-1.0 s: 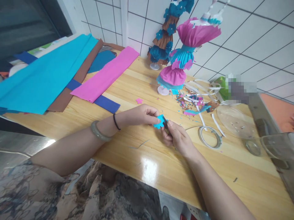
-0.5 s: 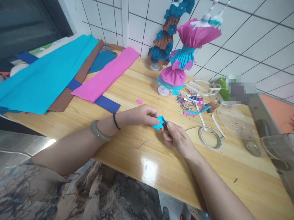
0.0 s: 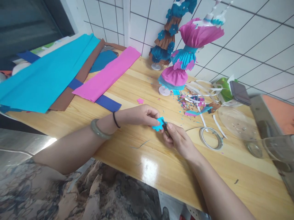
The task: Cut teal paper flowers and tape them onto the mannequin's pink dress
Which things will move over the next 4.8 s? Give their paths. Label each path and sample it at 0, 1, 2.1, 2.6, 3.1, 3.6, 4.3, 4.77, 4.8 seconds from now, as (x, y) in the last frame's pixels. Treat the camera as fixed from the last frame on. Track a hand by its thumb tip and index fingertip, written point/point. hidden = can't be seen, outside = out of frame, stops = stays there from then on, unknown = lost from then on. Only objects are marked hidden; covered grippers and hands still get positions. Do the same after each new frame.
small teal paper flower cutout: (159, 125) (158, 121) (166, 121) (165, 117) (162, 113) (161, 109) (166, 110) stops
green-handled thread snips: (167, 131) (167, 131) (179, 125) (177, 125) (181, 124) (168, 133) (172, 133) stops
left hand: (161, 126)/(156, 128) (159, 123)/(153, 124) (167, 122)/(165, 120) (166, 120)/(163, 121) (162, 114)/(159, 116) (162, 110)/(159, 112) (166, 113)/(163, 117) (166, 112)/(164, 114) (165, 112)/(164, 114)
right hand: (167, 124)/(162, 135) (168, 125)/(162, 134) (167, 122)/(168, 124) (166, 120)/(166, 122) (169, 120)/(169, 123) (167, 120)/(159, 127) (173, 117)/(165, 125) (171, 117)/(164, 126) (171, 117)/(164, 126)

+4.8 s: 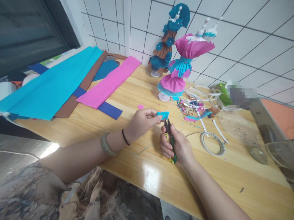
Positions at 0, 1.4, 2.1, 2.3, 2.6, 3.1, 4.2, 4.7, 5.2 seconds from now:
small teal paper flower cutout: (164, 115) (166, 118) (164, 117) (161, 115) (161, 116) (161, 116) (162, 123) (162, 124) (162, 126)
left hand: (165, 118)/(163, 120) (165, 121)/(163, 124) (165, 120)/(162, 122) (161, 116)/(158, 118) (162, 118)/(161, 120) (162, 119)/(160, 120) (164, 125)/(163, 128) (163, 126)/(161, 127) (160, 128)/(158, 130)
right hand: (170, 123)/(164, 132) (171, 121)/(167, 131) (170, 122)/(164, 130) (169, 122)/(162, 130) (168, 124)/(160, 131) (169, 124)/(161, 131) (169, 124)/(164, 134) (168, 124)/(164, 135) (166, 128)/(164, 140)

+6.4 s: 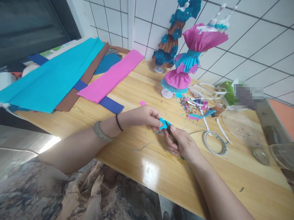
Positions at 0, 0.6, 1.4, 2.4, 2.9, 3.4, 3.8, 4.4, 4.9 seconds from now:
right hand: (170, 126)/(166, 139) (170, 127)/(168, 140) (169, 129)/(169, 143) (167, 131)/(170, 144) (167, 131)/(170, 145) (167, 131)/(170, 145) (168, 130)/(170, 143) (169, 129)/(169, 141) (168, 128)/(167, 141)

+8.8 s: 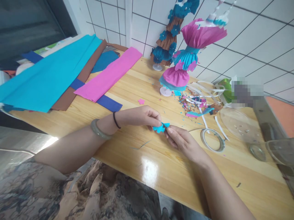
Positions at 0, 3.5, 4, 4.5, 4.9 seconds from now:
small teal paper flower cutout: (161, 128) (161, 111) (164, 117) (161, 123) (162, 120)
green-handled thread snips: (170, 136) hidden (181, 121) (177, 123) (180, 123)
left hand: (161, 126)/(158, 129) (162, 108)/(157, 114) (166, 114)/(161, 121) (163, 125)/(164, 121) (163, 120)/(164, 115)

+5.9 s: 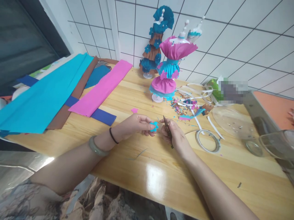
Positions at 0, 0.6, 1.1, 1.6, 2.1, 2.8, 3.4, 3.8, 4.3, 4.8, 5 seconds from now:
small teal paper flower cutout: (154, 126) (154, 128) (154, 129) (154, 129) (154, 130) (153, 134) (156, 129) stops
green-handled thread snips: (169, 131) (161, 131) (160, 130) (160, 130) (160, 130) (166, 131) (169, 129) (168, 130) (169, 129) (167, 131) (166, 132)
left hand: (157, 128)/(155, 128) (157, 128)/(155, 129) (157, 128)/(155, 129) (156, 129)/(154, 130) (156, 129)/(155, 131) (156, 134)/(154, 136) (159, 132)/(157, 134) (157, 132)/(157, 133) (158, 128)/(155, 130) stops
right hand: (167, 121)/(160, 125) (160, 128)/(156, 130) (160, 126)/(158, 132) (159, 126)/(158, 133) (159, 126)/(159, 134) (154, 129)/(157, 132) (159, 124)/(162, 129) (159, 125)/(161, 131) (160, 124)/(166, 132) (156, 129)/(160, 132) (154, 131)/(158, 134)

